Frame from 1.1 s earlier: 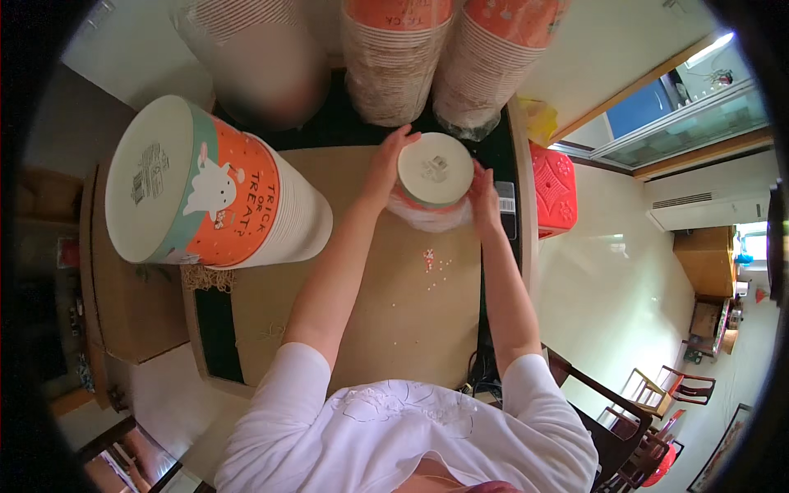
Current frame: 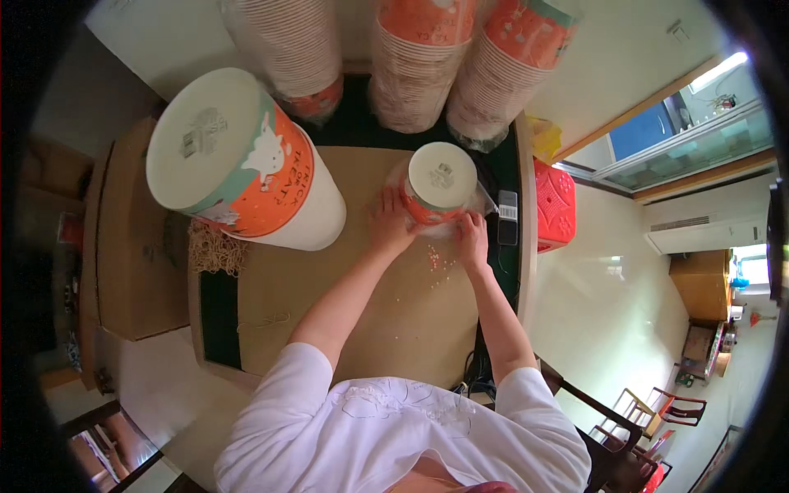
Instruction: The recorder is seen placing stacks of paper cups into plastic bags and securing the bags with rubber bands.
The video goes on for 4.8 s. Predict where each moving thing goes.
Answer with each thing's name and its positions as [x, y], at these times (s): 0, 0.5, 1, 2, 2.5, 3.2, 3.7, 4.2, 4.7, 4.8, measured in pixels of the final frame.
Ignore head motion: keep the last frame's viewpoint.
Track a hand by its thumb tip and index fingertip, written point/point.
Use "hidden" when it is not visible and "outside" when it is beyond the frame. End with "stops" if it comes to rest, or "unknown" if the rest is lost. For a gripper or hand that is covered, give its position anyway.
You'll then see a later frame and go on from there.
orange Halloween paper cup: [229, 154] [229, 154] [229, 163] [183, 131] [398, 331] [243, 369] [323, 356] [334, 349] [340, 339] [340, 339]
left hand: [416, 225]/[397, 189] [293, 266]/[283, 267] [269, 218]/[269, 219] [274, 216]/[279, 223] [283, 347]/[294, 334] [234, 394]/[228, 379] [297, 362]/[296, 354] [303, 348]/[303, 342] [283, 324]/[289, 320] [270, 325]/[272, 321]
right hand: [460, 227]/[461, 217] [312, 209]/[296, 187] [227, 179]/[223, 164] unknown

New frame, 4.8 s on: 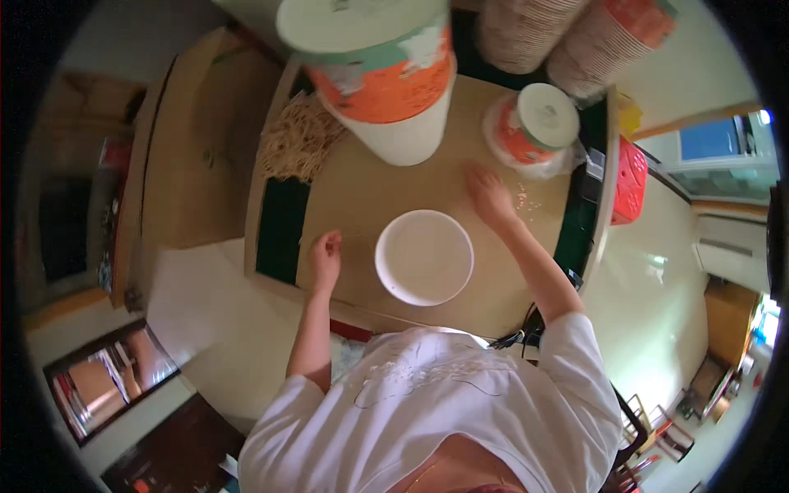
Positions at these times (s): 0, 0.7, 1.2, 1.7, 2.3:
piece of tan string: [344, 234] [324, 249] [388, 291] [433, 346] [456, 306]
left hand: [337, 238]/[339, 235] [304, 225]/[306, 226] [351, 294]/[347, 281] [404, 353]/[418, 348] [440, 316]/[439, 312]
right hand: [472, 188]/[468, 170] [485, 268]/[476, 258] [462, 299]/[459, 299] [454, 350]/[449, 348] [443, 330]/[445, 310]

